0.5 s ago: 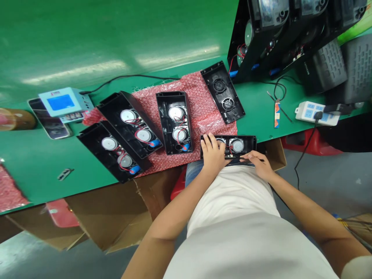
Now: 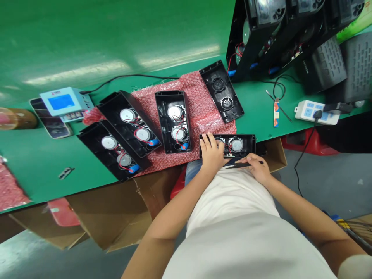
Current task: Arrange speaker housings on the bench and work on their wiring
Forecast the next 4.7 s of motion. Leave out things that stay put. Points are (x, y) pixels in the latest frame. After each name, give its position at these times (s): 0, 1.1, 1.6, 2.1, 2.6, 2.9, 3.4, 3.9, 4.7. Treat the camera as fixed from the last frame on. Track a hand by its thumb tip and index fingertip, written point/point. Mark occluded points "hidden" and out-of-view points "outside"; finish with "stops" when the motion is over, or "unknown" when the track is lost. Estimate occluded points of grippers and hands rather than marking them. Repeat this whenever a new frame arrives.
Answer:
black speaker housing: (228, 146) (231, 139) (229, 138) (228, 137) (227, 140) (226, 141) (228, 143) (230, 142) (232, 142)
black tweezers: (244, 164) (266, 124) (266, 128) stops
left hand: (231, 157)/(219, 143) (226, 145)/(217, 138) (224, 135)/(223, 131) (225, 141)/(223, 138) (221, 140)/(224, 142) (222, 141)/(222, 141) (225, 144)/(221, 142) stops
right hand: (250, 155)/(246, 162) (279, 122)/(273, 126) (243, 137)/(251, 120) (236, 136)/(241, 126) (232, 134)/(240, 128) (236, 135)/(240, 128) (236, 137)/(241, 131) stops

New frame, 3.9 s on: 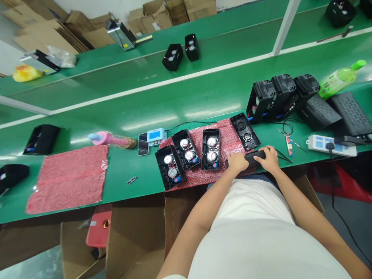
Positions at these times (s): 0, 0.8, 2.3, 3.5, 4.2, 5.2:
black speaker housing: (211, 149) (211, 149) (211, 147) (218, 150) (216, 155) (214, 151)
left hand: (246, 161)/(245, 158) (246, 161)/(245, 160) (223, 152)/(217, 148) (216, 149)/(216, 150) (214, 153)/(214, 152) (214, 153)/(210, 149)
right hand: (255, 157)/(259, 152) (256, 157)/(259, 152) (258, 166)/(261, 160) (257, 163)/(260, 159) (257, 163)/(260, 159) (253, 162)/(254, 162)

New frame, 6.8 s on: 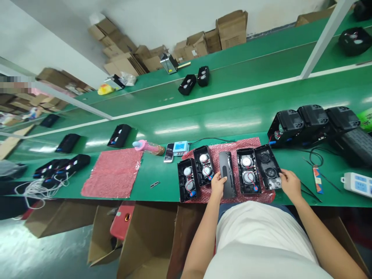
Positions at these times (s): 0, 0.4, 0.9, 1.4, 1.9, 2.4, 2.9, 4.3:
black speaker grille cover: (269, 167) (274, 173) stops
left hand: (226, 173)/(225, 172) (228, 172)/(228, 172) (228, 172)/(227, 171) (217, 168)/(215, 167) (208, 167)/(208, 168) (202, 168)/(204, 169) (202, 169)/(204, 170) (200, 169)/(201, 169)
right hand: (280, 171)/(280, 170) (286, 180)/(285, 177) (268, 182)/(268, 179) (262, 185)/(260, 183) (263, 185)/(261, 183) (259, 185)/(258, 183) (222, 189)/(221, 187) (218, 201)/(218, 206)

